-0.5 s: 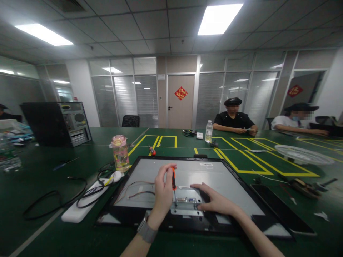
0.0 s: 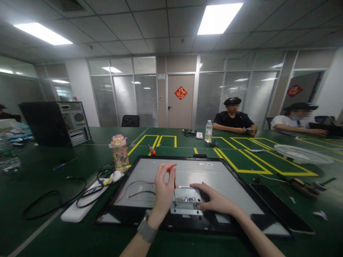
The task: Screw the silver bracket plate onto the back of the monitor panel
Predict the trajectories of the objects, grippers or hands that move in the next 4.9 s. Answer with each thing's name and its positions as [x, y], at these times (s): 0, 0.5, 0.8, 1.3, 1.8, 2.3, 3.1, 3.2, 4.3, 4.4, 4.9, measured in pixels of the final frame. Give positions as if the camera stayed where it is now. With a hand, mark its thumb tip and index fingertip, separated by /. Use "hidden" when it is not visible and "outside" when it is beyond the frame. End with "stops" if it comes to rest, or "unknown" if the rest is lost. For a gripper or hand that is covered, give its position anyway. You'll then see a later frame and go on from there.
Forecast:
orange and black screwdriver: [174, 186] [174, 186] [175, 185] [175, 186] [175, 186] [175, 185] [171, 184] [171, 184] [190, 187] [192, 189] [186, 186]

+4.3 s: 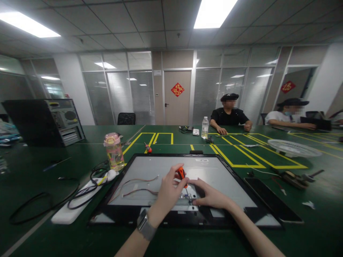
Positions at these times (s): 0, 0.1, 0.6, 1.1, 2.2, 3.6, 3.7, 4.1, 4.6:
left hand: [185, 178]/[183, 166] [186, 178]/[188, 168] [180, 169]/[182, 162] [180, 170]/[184, 164] [182, 174]/[185, 166] stops

